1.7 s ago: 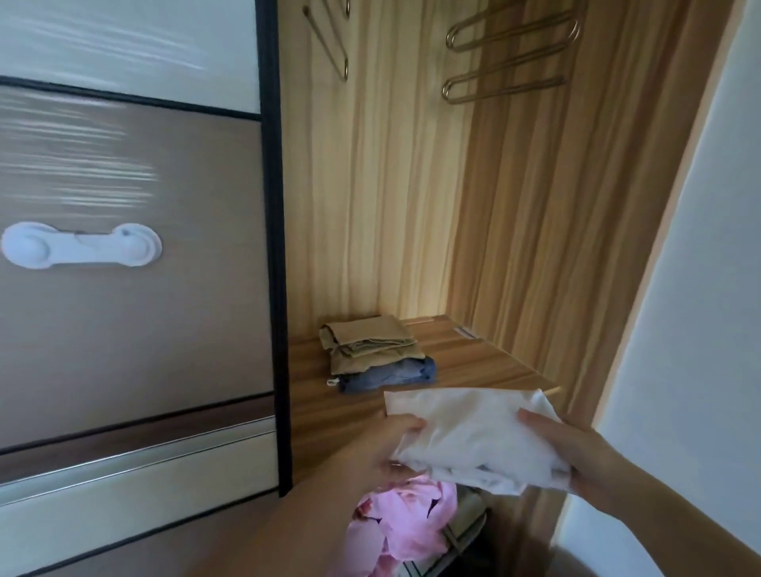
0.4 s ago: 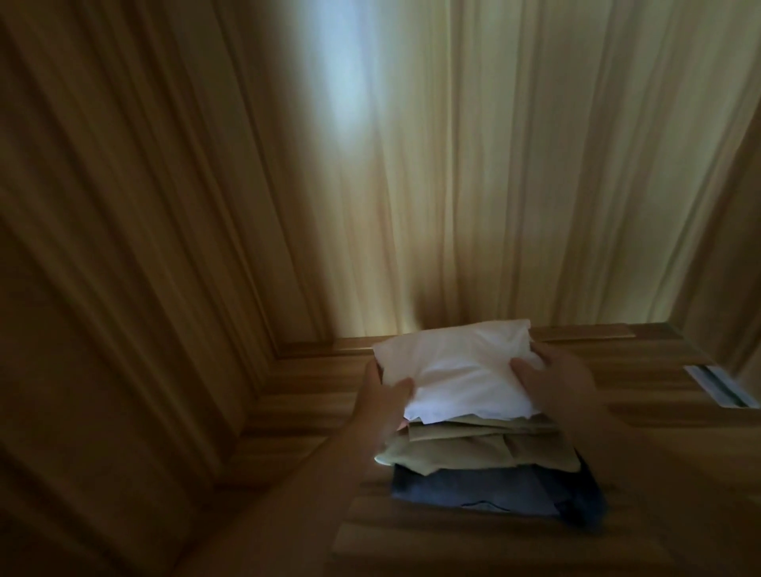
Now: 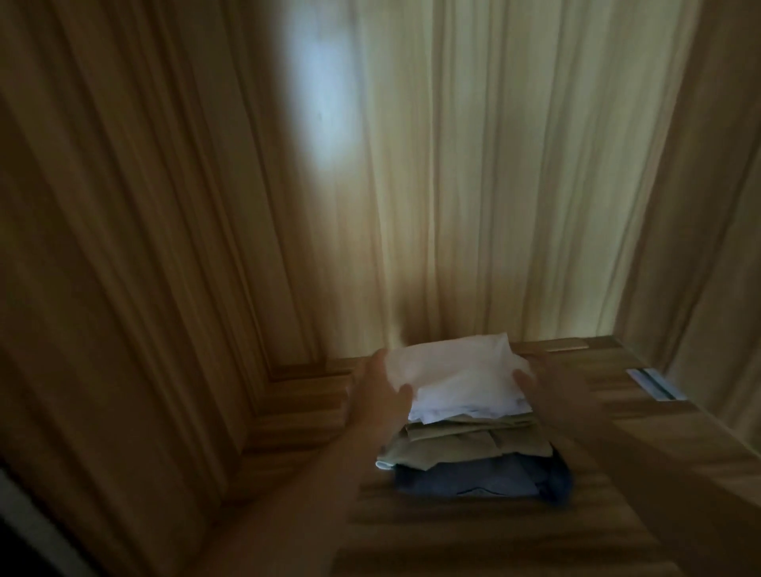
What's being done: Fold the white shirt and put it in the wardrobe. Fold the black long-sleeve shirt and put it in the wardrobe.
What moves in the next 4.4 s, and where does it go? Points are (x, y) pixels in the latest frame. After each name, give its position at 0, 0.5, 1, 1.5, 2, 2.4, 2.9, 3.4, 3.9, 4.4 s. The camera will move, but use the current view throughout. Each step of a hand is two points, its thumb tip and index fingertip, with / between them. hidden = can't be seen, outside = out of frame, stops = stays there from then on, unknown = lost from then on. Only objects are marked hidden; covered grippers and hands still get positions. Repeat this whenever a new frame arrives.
white shirt: (458, 377) (433, 390) (433, 390) hidden hidden hidden hidden hidden hidden hidden
left hand: (406, 378)/(385, 345) (532, 569)/(532, 516) unknown
right hand: (513, 372)/(525, 356) outside unknown

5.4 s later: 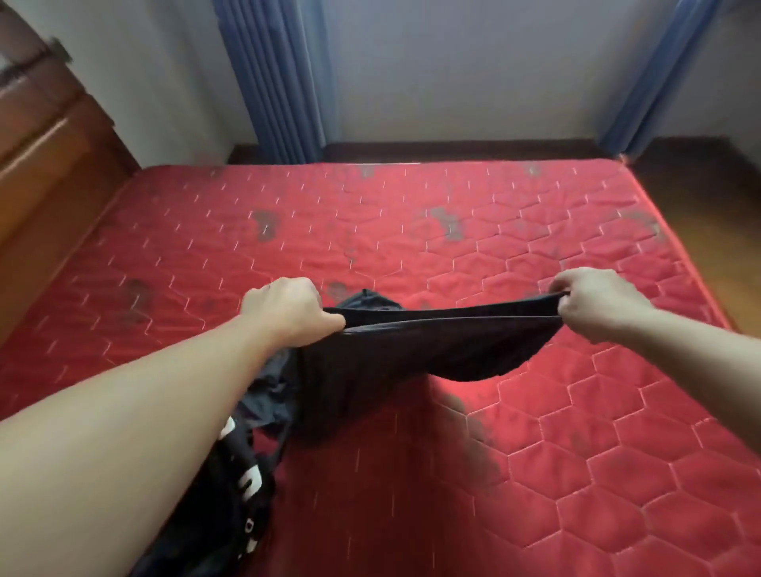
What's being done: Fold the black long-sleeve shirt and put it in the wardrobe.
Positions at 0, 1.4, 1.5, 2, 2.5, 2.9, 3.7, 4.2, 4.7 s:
black long-sleeve shirt: (398, 351) (571, 308) (568, 215) (560, 286) (504, 462) (506, 476) (508, 436) (512, 433) (474, 433)
left hand: (337, 320)/(310, 329) outside outside (423, 312)/(432, 297) outside (470, 570)/(452, 552) (628, 480)/(608, 456) (627, 489)/(630, 484) (557, 453)/(553, 467)
right hand: (578, 304)/(547, 302) outside outside outside/(739, 342) outside outside (618, 436)/(631, 444) (604, 369)/(605, 362) (535, 359)/(534, 344)

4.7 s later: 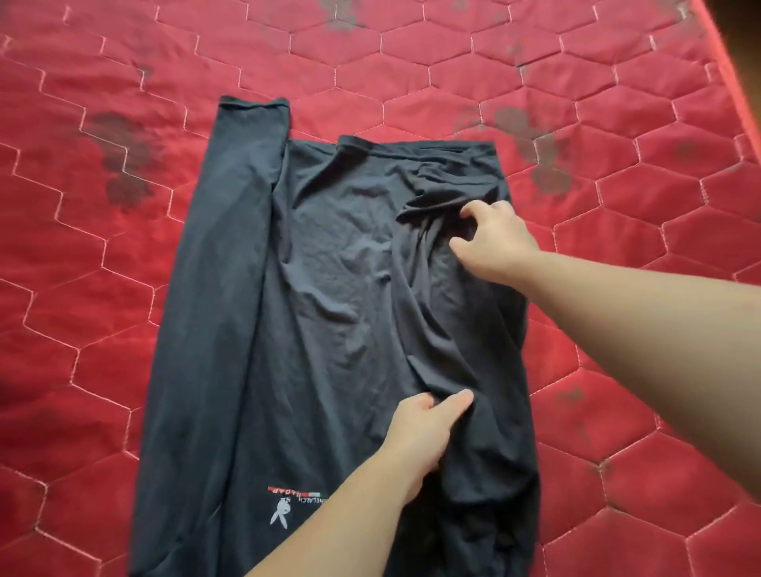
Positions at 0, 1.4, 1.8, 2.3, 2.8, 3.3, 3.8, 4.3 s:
black long-sleeve shirt: (345, 369) (313, 370) (274, 377) (318, 372) (323, 370) (356, 359) (346, 322) (334, 368)
left hand: (475, 396)/(468, 414) (165, 352)/(159, 314) (110, 332)/(114, 342) (158, 212)/(155, 213) (220, 272)/(208, 247) (230, 294)/(226, 267) (214, 238)/(224, 236) (185, 283)/(197, 299)
right hand: (458, 237)/(461, 213) (161, 274)/(176, 283) (97, 208)/(106, 229) (181, 243)/(188, 275) (254, 85)/(206, 112) (301, 185)/(314, 169) (227, 115)/(228, 114) (218, 270)/(258, 298)

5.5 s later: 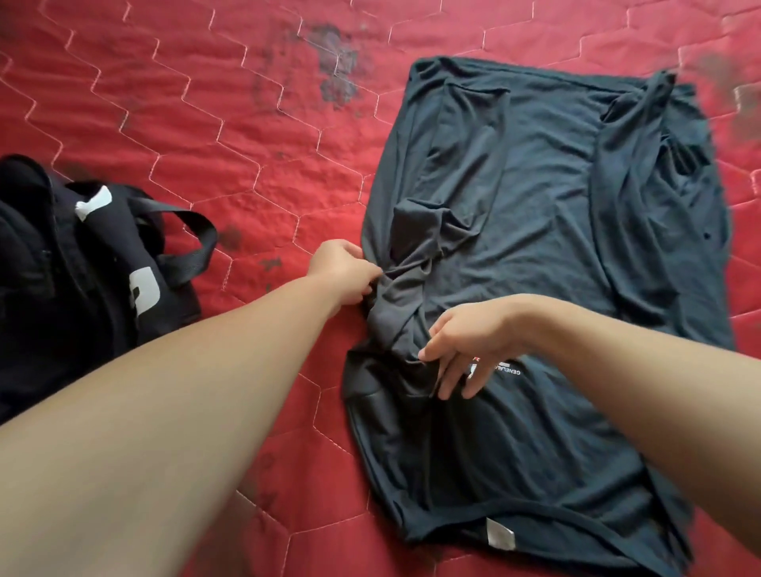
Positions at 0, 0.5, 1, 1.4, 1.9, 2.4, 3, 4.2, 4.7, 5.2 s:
black long-sleeve shirt: (541, 297) (540, 298) (540, 295) (550, 331) (535, 396) (631, 385) (578, 277) (551, 252) (563, 256) (587, 255)
left hand: (381, 267)/(368, 256) (354, 283)/(349, 304) (441, 537)/(424, 473) outside outside (441, 433)/(476, 450) (454, 189)/(474, 190) (448, 98)/(442, 100) (576, 142)/(575, 147) (617, 152)/(628, 142)
right hand: (419, 358)/(428, 365) (360, 356)/(394, 365) (517, 564)/(531, 518) outside outside outside (705, 249)/(688, 255) (613, 179)/(616, 204) (645, 150)/(655, 180) (661, 168)/(664, 177)

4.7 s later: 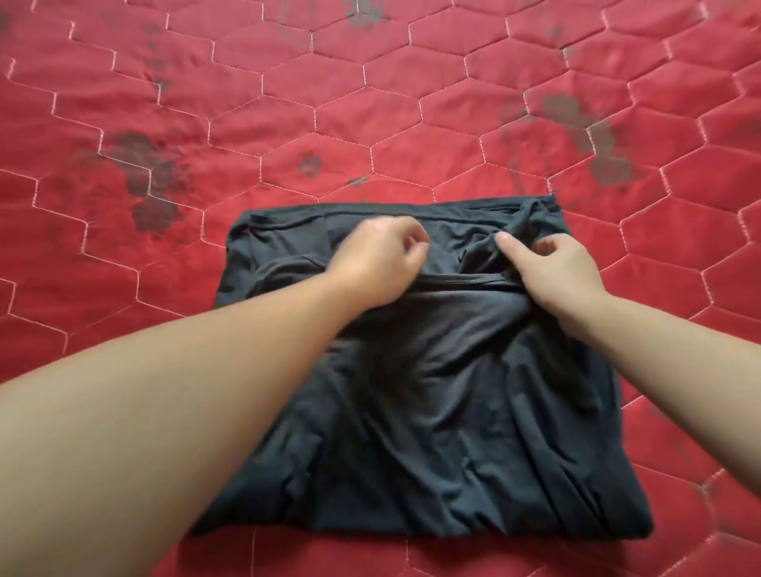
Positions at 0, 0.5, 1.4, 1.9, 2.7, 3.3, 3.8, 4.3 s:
black long-sleeve shirt: (434, 375) (457, 372) (406, 330) (407, 337) (407, 337) (388, 353) (284, 353) (292, 339)
left hand: (419, 241)/(424, 242) (471, 235)/(478, 226) (307, 201)/(304, 193) (374, 284)/(362, 237) (433, 422)/(427, 360) (562, 416)/(557, 397) (309, 414)/(315, 409) (191, 405)/(190, 422)
right hand: (497, 234)/(518, 257) (514, 256)/(518, 268) (513, 202)/(509, 196) (416, 279)/(416, 235) (541, 380)/(579, 331) (558, 297)/(541, 339) (302, 239)/(323, 196) (295, 350)/(299, 315)

